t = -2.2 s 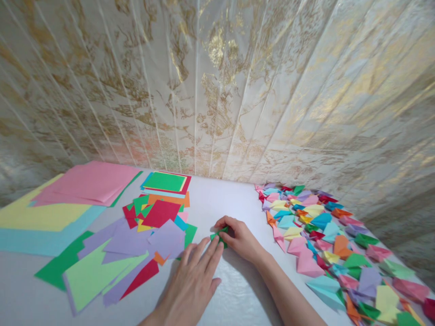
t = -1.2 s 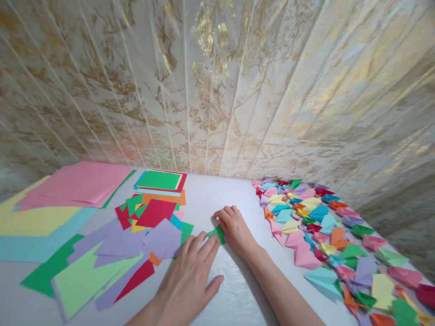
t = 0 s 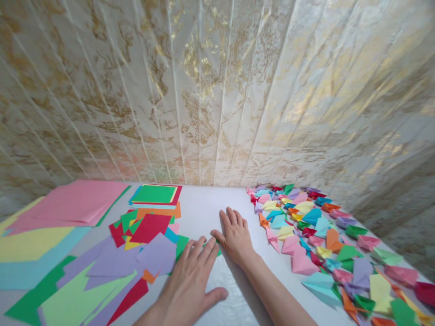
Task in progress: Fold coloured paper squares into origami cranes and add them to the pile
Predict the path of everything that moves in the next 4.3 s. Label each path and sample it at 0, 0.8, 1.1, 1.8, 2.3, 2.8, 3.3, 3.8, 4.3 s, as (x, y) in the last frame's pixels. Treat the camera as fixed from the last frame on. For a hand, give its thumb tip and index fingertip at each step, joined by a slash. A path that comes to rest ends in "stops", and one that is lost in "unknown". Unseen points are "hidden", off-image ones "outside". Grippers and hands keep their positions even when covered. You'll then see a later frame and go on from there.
green origami paper crane: (215, 248) (211, 248) (217, 245) (210, 257) (205, 259) (208, 250) stops
left hand: (220, 288)/(218, 248) (207, 295)/(209, 270) (214, 257)/(216, 244) (199, 255)/(216, 255) (195, 257)/(210, 259) (201, 257)/(210, 260) (206, 245)/(210, 250) (206, 242)/(211, 248) (214, 239)/(212, 245)
right hand: (214, 231)/(221, 212) (215, 229)/(221, 213) (229, 229)/(217, 220) (217, 238)/(207, 237) (214, 258)/(207, 257) (220, 259)/(213, 259) (222, 246)/(214, 248) (217, 247)/(214, 245) (214, 246)/(213, 243)

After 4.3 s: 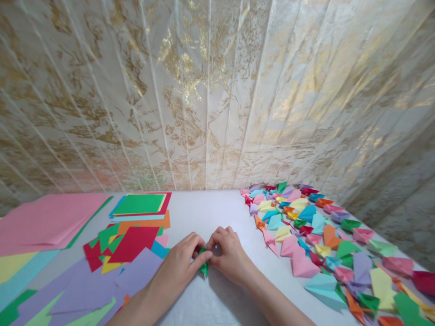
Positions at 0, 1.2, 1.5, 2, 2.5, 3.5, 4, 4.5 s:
green origami paper crane: (204, 263) (203, 242) (204, 243) (204, 243) (206, 242) (205, 249) stops
left hand: (207, 249)/(205, 257) (212, 247)/(205, 234) (210, 247)/(205, 235) (209, 244)/(205, 236) (201, 246)/(204, 233) (189, 276)/(203, 261) (189, 280)/(206, 262) (190, 277)/(208, 262)
right hand: (208, 257)/(207, 254) (209, 244)/(209, 249) stops

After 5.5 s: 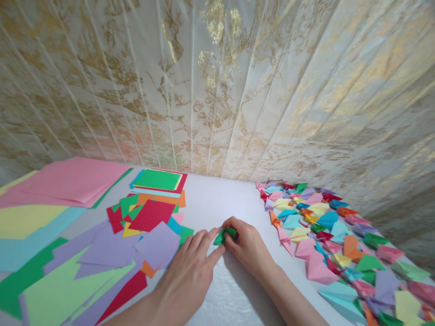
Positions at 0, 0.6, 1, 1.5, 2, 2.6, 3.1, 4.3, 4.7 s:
green origami paper crane: (224, 235) (223, 241) (229, 238) (232, 239) (231, 235) (230, 238) (230, 239) (232, 242) (229, 237)
left hand: (202, 261)/(224, 246) (205, 261)/(224, 247) (212, 264)/(224, 247) (214, 265)/(226, 245) (219, 261)/(232, 240) (218, 264)/(231, 243) (218, 267)/(228, 246) (226, 248)/(227, 244) (226, 242)/(225, 242)
right hand: (230, 237)/(223, 234) (232, 235)/(221, 239) (230, 232)/(223, 224) (232, 232)/(227, 232) (238, 229)/(233, 229) (239, 227)/(232, 225) (240, 227)/(235, 211) (243, 240)/(232, 242) (232, 247)/(232, 243)

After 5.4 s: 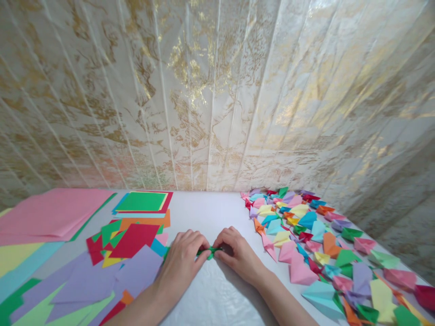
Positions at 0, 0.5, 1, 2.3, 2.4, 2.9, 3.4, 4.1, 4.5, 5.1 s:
green origami paper crane: (211, 253) (212, 251) (213, 253) (211, 238) (211, 241) (212, 243) (210, 244) (208, 246) (207, 244) (214, 247)
left hand: (208, 251)/(207, 254) (210, 247)/(208, 252) (211, 248)/(210, 253) (209, 240)/(209, 244) (211, 242)/(210, 247) (211, 244)/(209, 252) (211, 243)/(204, 255) (211, 242)/(204, 252) (210, 240)/(206, 250) (212, 242)/(212, 248)
right hand: (218, 252)/(215, 252) (213, 246)/(213, 250) (213, 244)/(217, 252) (215, 237)/(215, 241) (215, 237)/(216, 238) (213, 238)/(214, 242) (213, 239)/(215, 243) (213, 239)/(215, 243) (210, 241)/(213, 252) (212, 241)/(216, 248)

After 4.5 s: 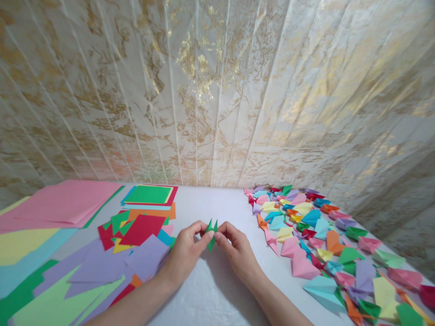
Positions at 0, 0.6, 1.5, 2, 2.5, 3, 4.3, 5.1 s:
green origami paper crane: (211, 235) (218, 238) (216, 239) (220, 236) (217, 236) (221, 230) (218, 239) (222, 236)
left hand: (215, 231)/(211, 241) (216, 234)/(216, 239) (214, 229)/(212, 237) (217, 232)/(213, 244) (213, 232)/(210, 241) (220, 242)/(214, 249) (214, 232)/(213, 235) (215, 231)/(212, 240)
right hand: (214, 232)/(217, 243) (216, 232)/(220, 239) (215, 233)/(217, 239) (217, 232)/(219, 238) (217, 229)/(221, 239) (223, 225)/(227, 237) (219, 229)/(221, 234) (217, 235)/(213, 238)

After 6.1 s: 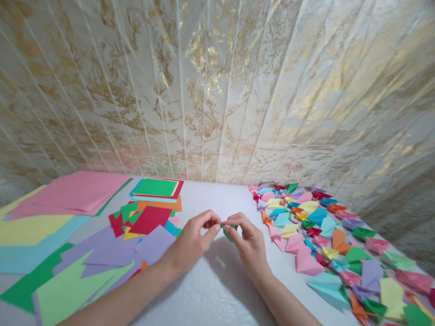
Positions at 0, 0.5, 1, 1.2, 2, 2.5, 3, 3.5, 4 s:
green origami paper crane: (229, 231) (229, 237) (220, 227) (219, 227) (221, 229) (220, 229) (220, 223) stops
left hand: (223, 227)/(221, 232) (220, 230)/(218, 238) (217, 219)/(213, 229) (215, 219)/(210, 228) (222, 226)/(216, 233) (220, 226)/(216, 231) (219, 225)/(218, 227) (219, 226)/(215, 228) (217, 226)/(210, 226)
right hand: (225, 225)/(224, 230) (224, 227)/(226, 233) (229, 221)/(225, 215) (223, 230)/(220, 230) (223, 226)/(228, 228) (222, 225)/(225, 225) (220, 225)/(226, 229) (221, 226)/(228, 228) (219, 226)/(222, 222)

